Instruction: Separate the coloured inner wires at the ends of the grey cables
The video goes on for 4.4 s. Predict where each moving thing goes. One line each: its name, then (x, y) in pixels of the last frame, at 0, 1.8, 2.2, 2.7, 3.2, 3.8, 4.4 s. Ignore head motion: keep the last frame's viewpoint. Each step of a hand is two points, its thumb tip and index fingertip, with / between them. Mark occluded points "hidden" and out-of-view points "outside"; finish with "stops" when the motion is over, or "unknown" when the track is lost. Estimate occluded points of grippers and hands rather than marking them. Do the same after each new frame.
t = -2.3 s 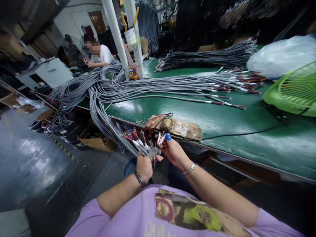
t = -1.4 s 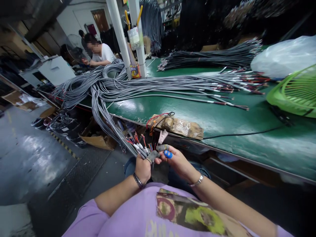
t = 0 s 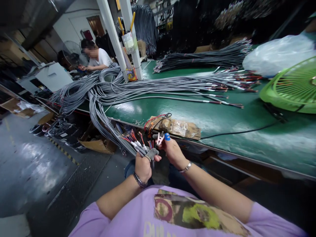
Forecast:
bundle of grey cables: (111, 130) (115, 154) (115, 153) (112, 138) (112, 134) stops
left hand: (156, 149)/(157, 156) (155, 176)/(161, 167) (158, 170)/(164, 167) (163, 167)/(159, 168) (155, 156)/(155, 163) (158, 158)/(157, 166) (155, 157)/(156, 163)
right hand: (165, 134)/(158, 142) (171, 164)/(171, 163) (159, 172)/(159, 171) (156, 161)/(159, 161) (160, 157)/(162, 161) (155, 154)/(159, 159) (159, 161)/(162, 163)

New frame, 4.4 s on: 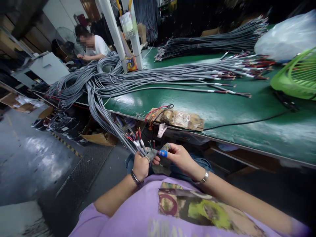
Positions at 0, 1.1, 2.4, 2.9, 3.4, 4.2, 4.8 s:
left hand: (156, 148)/(157, 155) (160, 146)/(157, 149) (162, 145)/(160, 152) (164, 144)/(162, 150) (162, 146)/(160, 154) (163, 144)/(161, 150) (162, 146)/(160, 153)
right hand: (160, 153)/(163, 155) (165, 124)/(160, 131) (165, 125)/(161, 132) (164, 122)/(161, 130) (168, 122)/(160, 130) stops

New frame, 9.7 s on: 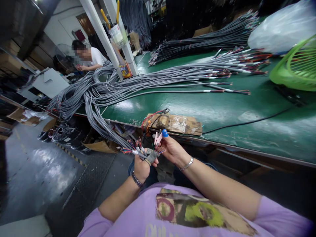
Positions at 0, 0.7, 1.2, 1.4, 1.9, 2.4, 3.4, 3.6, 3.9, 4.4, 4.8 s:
left hand: (156, 152)/(156, 158) (155, 152)/(156, 158) (161, 161)/(158, 167) (166, 166)/(161, 172) (156, 158)/(155, 166) (155, 152)/(155, 159) (155, 154)/(156, 160) (153, 154)/(155, 160) (154, 151)/(155, 158) stops
right hand: (163, 129)/(157, 138) (166, 133)/(158, 141) (160, 158)/(159, 159) (158, 160)/(159, 162) (158, 158)/(162, 161) (160, 134)/(157, 140) (163, 130)/(155, 138) (159, 135)/(157, 141) (160, 134)/(157, 141) (161, 131)/(155, 137) (163, 129)/(156, 138)

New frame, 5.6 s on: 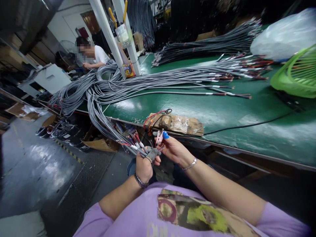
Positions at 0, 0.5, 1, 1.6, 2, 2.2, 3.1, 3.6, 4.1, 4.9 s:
left hand: (157, 148)/(157, 154) (157, 148)/(157, 155) (155, 151)/(155, 157) (157, 152)/(157, 160) (155, 153)/(155, 159) (156, 154)/(155, 160) (159, 156)/(158, 161) (159, 159)/(158, 164) (156, 156)/(155, 162) (159, 158)/(159, 163)
right hand: (163, 133)/(158, 137) (164, 132)/(158, 138) (164, 135)/(157, 141) (157, 153)/(158, 152) (166, 144)/(166, 144) (159, 150)/(161, 153) (160, 156)/(162, 158) (164, 147)/(165, 148) (157, 151)/(158, 152) (158, 153)/(159, 155)

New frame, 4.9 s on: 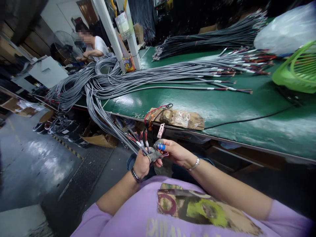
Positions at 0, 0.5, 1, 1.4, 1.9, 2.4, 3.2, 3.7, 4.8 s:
left hand: (160, 151)/(159, 157) (159, 150)/(156, 156) (154, 142)/(153, 149) (156, 138)/(156, 145) (158, 140)/(157, 147) (158, 143)/(156, 149) (161, 150)/(160, 157) (161, 152)/(160, 156) (156, 147)/(157, 153)
right hand: (159, 147)/(159, 149) (160, 147)/(160, 148) (162, 129)/(158, 134) (165, 123)/(158, 132) (165, 122)/(160, 133) (167, 124)/(159, 134) (165, 148)/(165, 150) (156, 148)/(160, 151) (156, 147)/(159, 149)

